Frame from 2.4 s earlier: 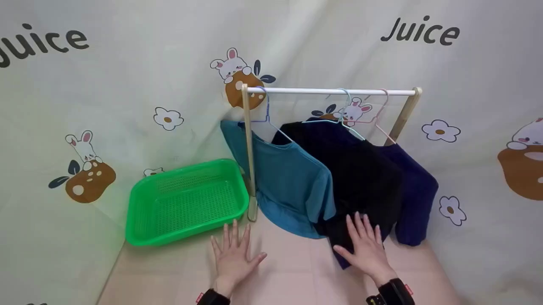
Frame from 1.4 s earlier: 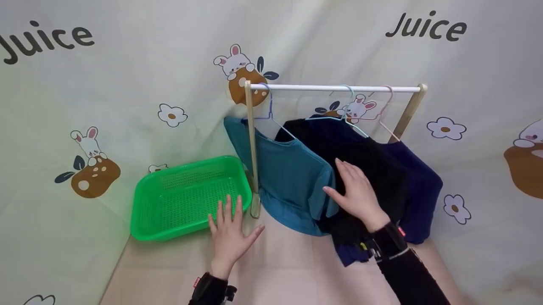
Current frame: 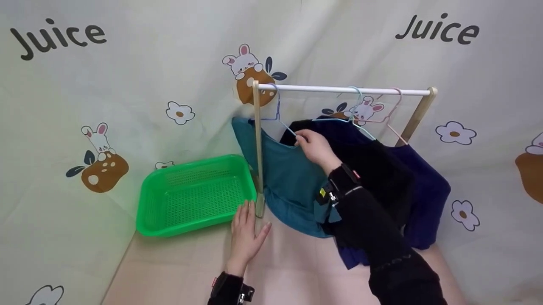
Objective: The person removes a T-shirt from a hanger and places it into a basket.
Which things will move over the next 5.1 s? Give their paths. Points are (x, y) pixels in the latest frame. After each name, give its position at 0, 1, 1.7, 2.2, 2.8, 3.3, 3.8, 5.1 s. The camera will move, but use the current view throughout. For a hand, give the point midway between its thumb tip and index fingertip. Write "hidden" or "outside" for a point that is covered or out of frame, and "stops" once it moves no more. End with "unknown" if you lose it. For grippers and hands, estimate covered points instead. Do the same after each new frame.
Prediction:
teal T-shirt: (291, 182) (306, 189) (306, 214) (306, 216) (307, 212) (307, 217) (300, 231) (309, 234)
blue wire hanger: (279, 122) (323, 156) (315, 205) (328, 201) (348, 193) (352, 191) (325, 206) (289, 195)
right hand: (293, 137) (337, 169) (333, 209) (343, 206) (358, 203) (356, 206) (341, 209) (361, 196)

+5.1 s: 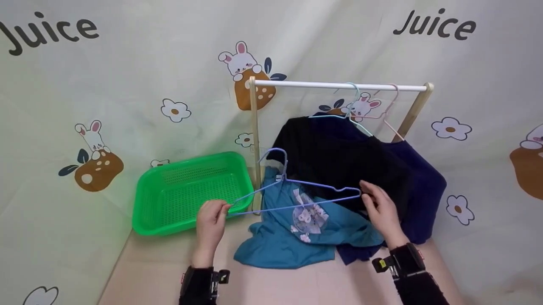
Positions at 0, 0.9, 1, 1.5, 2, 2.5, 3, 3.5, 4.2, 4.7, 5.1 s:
teal T-shirt: (307, 230) (309, 231) (309, 231) (309, 231) (309, 231) (309, 231) (309, 231) (309, 230) (310, 228) (305, 219) (282, 197)
blue wire hanger: (287, 191) (334, 156) (340, 149) (324, 128) (306, 132) stops
left hand: (227, 208) (220, 196) (220, 197) (240, 209) (262, 228) (280, 238) (291, 242) (291, 247) (271, 238) (246, 200) (224, 154)
right hand: (358, 192) (386, 184) (390, 180) (372, 157) (351, 155) (356, 162) (352, 190) (341, 210) (341, 220) (345, 218) (348, 219)

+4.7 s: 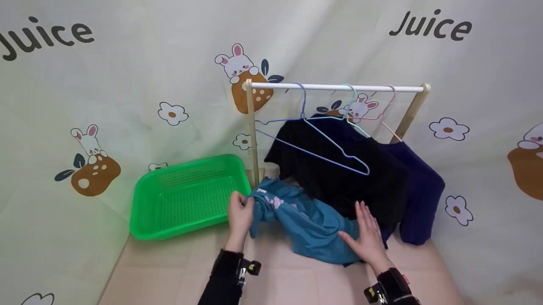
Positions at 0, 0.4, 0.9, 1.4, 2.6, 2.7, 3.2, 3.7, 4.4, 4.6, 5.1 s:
teal T-shirt: (304, 222) (280, 199) (212, 162) (200, 178) (211, 199) (211, 197) (204, 202) stops
black T-shirt: (339, 175) (339, 175) (339, 175) (339, 175) (339, 175) (339, 175) (339, 175) (339, 175) (335, 179) (336, 179) (346, 187)
mint green wire hanger: (346, 120) (346, 120) (346, 120) (346, 120) (346, 120) (346, 120) (346, 120) (346, 120) (345, 121) (348, 119) (369, 135)
left hand: (244, 203) (221, 157) (157, 106) (163, 122) (203, 197) (206, 200) (220, 212) (240, 222) (263, 237) (264, 241) (263, 242)
right hand: (344, 220) (347, 221) (345, 221) (346, 222) (366, 193) (370, 189) (379, 164) (368, 144) (358, 135) (361, 132) (381, 148)

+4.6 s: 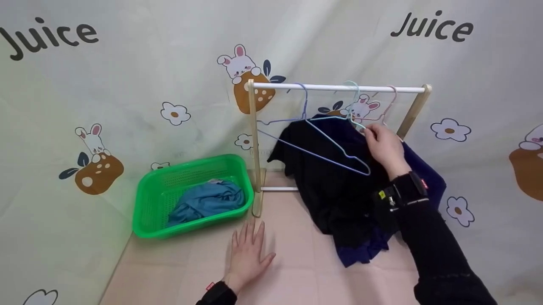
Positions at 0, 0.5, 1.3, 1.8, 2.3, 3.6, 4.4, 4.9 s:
black T-shirt: (337, 178) (347, 186) (353, 205) (344, 215) (324, 211) (313, 226) stops
mint green wire hanger: (350, 119) (370, 135) (374, 178) (356, 201) (333, 220) (338, 219) (329, 221) (335, 218)
left hand: (265, 240) (264, 242) (263, 241) (269, 236) (277, 227) (265, 227) (277, 225) (267, 227)
right hand: (363, 132) (382, 148) (386, 193) (369, 211) (346, 226) (348, 221) (340, 224) (349, 220)

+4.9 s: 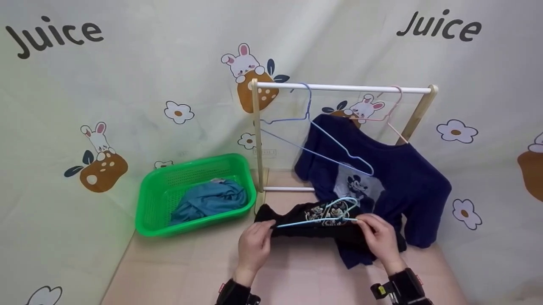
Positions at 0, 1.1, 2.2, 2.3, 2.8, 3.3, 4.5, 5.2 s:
black T-shirt: (314, 224) (310, 237) (313, 235) (313, 235) (318, 237) stops
mint green wire hanger: (338, 219) (324, 221) (279, 205) (273, 205) (294, 211) (307, 211) (388, 144) (367, 133)
left hand: (269, 227) (262, 219) (221, 219) (218, 219) (234, 219) (244, 212) (255, 229) (286, 246)
right hand: (352, 221) (343, 221) (355, 208) (355, 207) (351, 209) (361, 214) (428, 186) (406, 162)

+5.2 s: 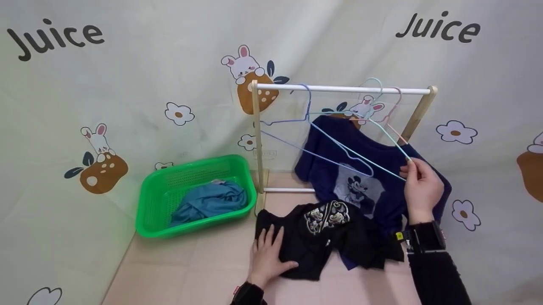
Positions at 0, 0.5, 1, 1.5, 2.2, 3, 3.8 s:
black T-shirt: (321, 237) (320, 237) (327, 235) (319, 227) (223, 173) (199, 186) (197, 189)
left hand: (286, 248) (285, 249) (279, 249) (256, 209) (179, 134) (183, 152) (202, 195)
right hand: (405, 163) (400, 168) (414, 185) (402, 206) (398, 212) (396, 211) (402, 191)

